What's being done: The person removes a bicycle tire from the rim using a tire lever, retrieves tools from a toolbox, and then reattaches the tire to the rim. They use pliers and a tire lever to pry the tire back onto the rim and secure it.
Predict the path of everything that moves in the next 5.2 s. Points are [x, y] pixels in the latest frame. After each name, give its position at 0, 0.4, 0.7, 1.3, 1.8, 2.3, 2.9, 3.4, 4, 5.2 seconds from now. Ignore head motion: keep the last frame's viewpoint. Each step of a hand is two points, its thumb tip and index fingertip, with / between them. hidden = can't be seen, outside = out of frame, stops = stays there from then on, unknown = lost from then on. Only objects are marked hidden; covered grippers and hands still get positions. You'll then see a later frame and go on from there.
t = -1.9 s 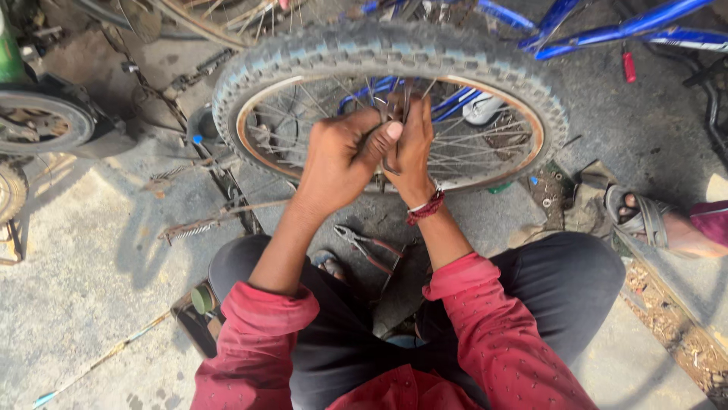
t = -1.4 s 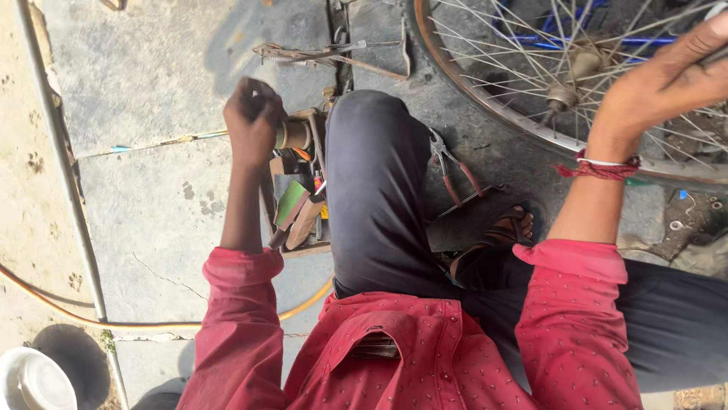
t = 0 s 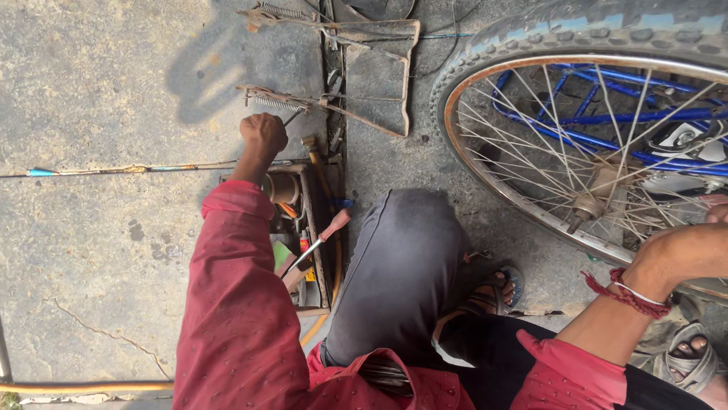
bicycle wheel with knobby gray tire: [609, 159] [638, 172] [679, 190] [700, 180] [696, 160] outside outside [705, 193] [682, 231] [679, 227]
flat metal tire lever: hidden hidden outside outside outside outside outside [700, 217] outside [540, 222]
left hand: [277, 131]/[275, 134] [277, 220]/[272, 219] [404, 189]/[390, 157] outside outside outside outside outside outside [726, 239]/outside

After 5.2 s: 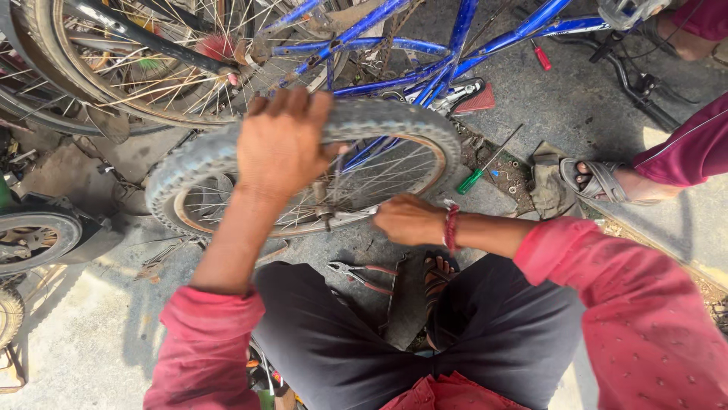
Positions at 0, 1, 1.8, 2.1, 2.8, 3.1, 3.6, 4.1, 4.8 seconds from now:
bicycle wheel with knobby gray tire: [307, 171] [262, 165] [296, 174] [306, 176] [411, 134] [396, 131] [391, 153] [383, 139] [320, 158]
flat metal tire lever: [362, 213] [346, 146] [357, 226] [353, 228] [390, 164] [403, 180] [475, 133] [405, 144] [375, 120]
left hand: [341, 153]/[318, 109] [334, 143]/[315, 97] [389, 116]/[389, 105] [402, 122]/[402, 111] [355, 138]/[311, 78] [383, 110]/[327, 66] [410, 128]/[375, 96] [372, 127]/[352, 68] [321, 142]/[277, 106]
right hand: [394, 218]/[378, 220] [346, 149]/[341, 148] [359, 246]/[348, 247] [348, 246]/[339, 249] [390, 189]/[390, 165] [412, 223]/[410, 186] [512, 143]/[510, 137] [426, 172]/[419, 155] [406, 112]/[410, 107]

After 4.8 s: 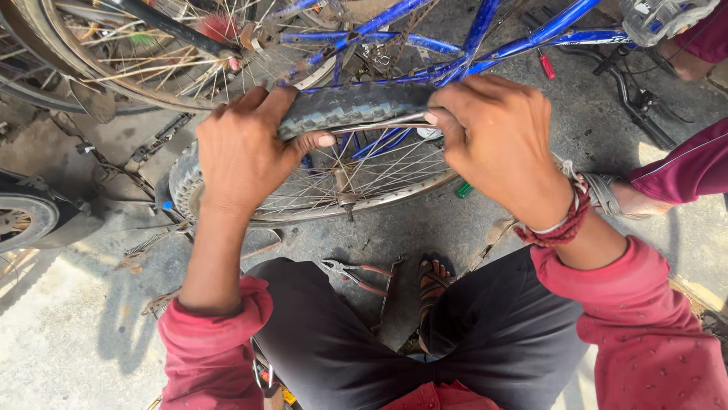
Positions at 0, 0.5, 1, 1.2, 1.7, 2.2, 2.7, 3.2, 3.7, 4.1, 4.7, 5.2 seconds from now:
bicycle wheel with knobby gray tire: [336, 157] [327, 147] [271, 165] [268, 164] [280, 157] [297, 162] [363, 178] [426, 134] [416, 131] [420, 146] [407, 147] [387, 136]
flat metal tire lever: [398, 121] [378, 197] [369, 134] [344, 110] [327, 181] [341, 202] [371, 209] [403, 185] [423, 180] [418, 161] [410, 135] [473, 161]
left hand: [336, 140]/[291, 97] [309, 123]/[265, 77] [281, 123]/[221, 90] [281, 120]/[222, 92] [311, 128]/[265, 66] [347, 120]/[307, 69] [428, 132]/[398, 83] [361, 109]/[306, 79] [397, 100]/[351, 72] [409, 125]/[367, 90] [359, 140]/[316, 103] [389, 117]/[353, 39]
right hand: [433, 114]/[437, 110] [401, 186]/[390, 179] [405, 132]/[395, 118] [373, 97]/[367, 92] [346, 193]/[343, 184] [349, 221]/[345, 215] [377, 187]/[379, 195] [393, 182]/[391, 189] [443, 191]/[445, 189] [484, 114]/[482, 103] [440, 161]/[435, 151] [483, 156]/[480, 148]

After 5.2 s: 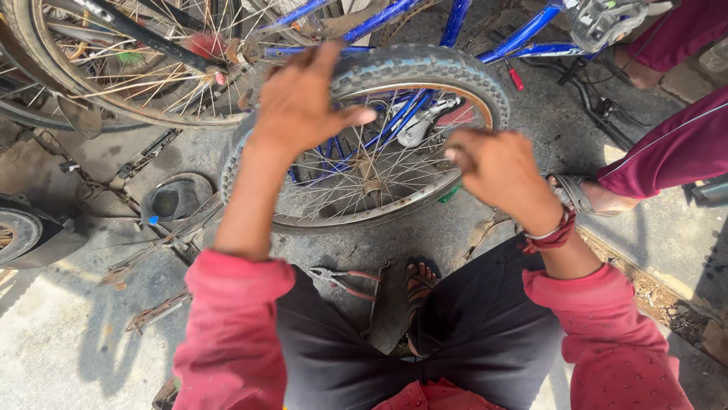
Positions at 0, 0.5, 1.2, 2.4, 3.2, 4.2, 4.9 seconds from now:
bicycle wheel with knobby gray tire: [364, 139] [364, 136] [342, 143] [273, 163] [255, 169] [300, 187] [386, 130]
flat metal tire lever: [446, 159] [453, 64] [384, 183] [356, 212] [370, 140] [337, 233] [374, 191]
left hand: [365, 121]/[329, 50] [396, 85]/[360, 54] [322, 124]/[286, 70] [282, 140]/[230, 98] [330, 137]/[292, 91] [370, 138]/[384, 112] [311, 124]/[258, 81]
right hand: [455, 154]/[451, 148] [487, 45]/[482, 42] [406, 189]/[397, 182] [384, 214]/[368, 203] [398, 142]/[388, 139] [343, 242]/[337, 251] [375, 203]/[366, 204]

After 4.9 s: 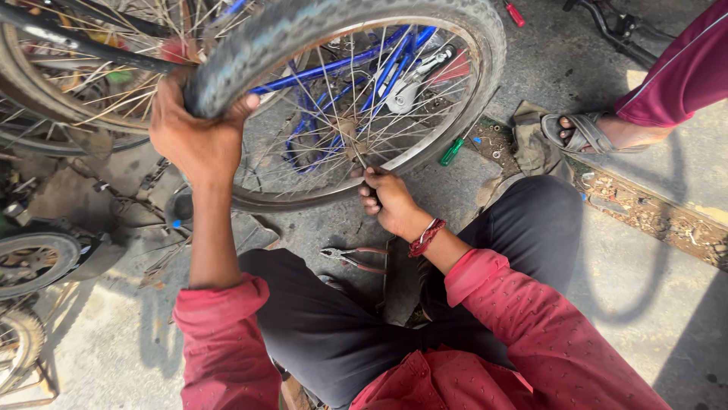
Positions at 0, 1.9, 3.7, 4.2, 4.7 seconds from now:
bicycle wheel with knobby gray tire: [347, 100] [337, 127] hidden [328, 152] [336, 137]
flat metal tire lever: [363, 164] [373, 182] hidden hidden hidden
left hand: [268, 109]/[203, 76] [301, 121]/[278, 85] unknown
right hand: [366, 176]/[356, 179] [377, 155]/[379, 162] [348, 192]/[356, 172] [330, 187]/[339, 170] [331, 184]/[344, 171]

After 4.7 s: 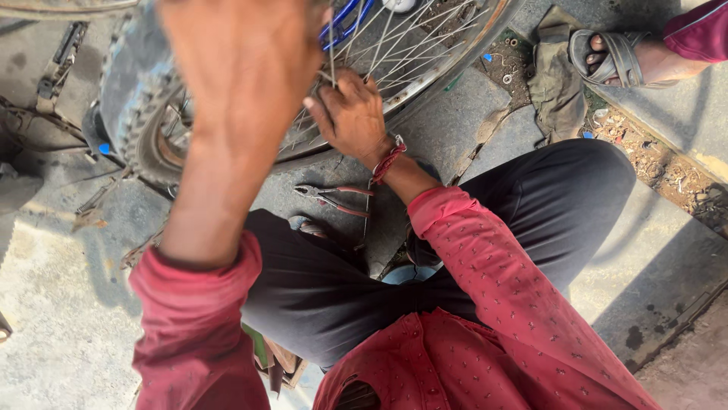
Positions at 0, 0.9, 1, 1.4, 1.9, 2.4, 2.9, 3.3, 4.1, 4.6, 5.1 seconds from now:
bicycle wheel with knobby gray tire: [318, 51] [330, 46] [340, 37] [322, 48] [319, 50] [328, 51] [334, 14] [328, 8] [339, 20] [337, 16] [338, 13]
left hand: [300, 12]/outside [206, 35]/outside [219, 29]/outside [219, 7]/outside [234, 6]/outside outside outside outside outside outside outside
right hand: [308, 112]/[323, 93] [306, 87]/[322, 83] [310, 89]/[323, 83] [309, 85]/[317, 75] [315, 76]/[326, 70] [306, 76]/[335, 28] outside outside outside [249, 9]/outside outside

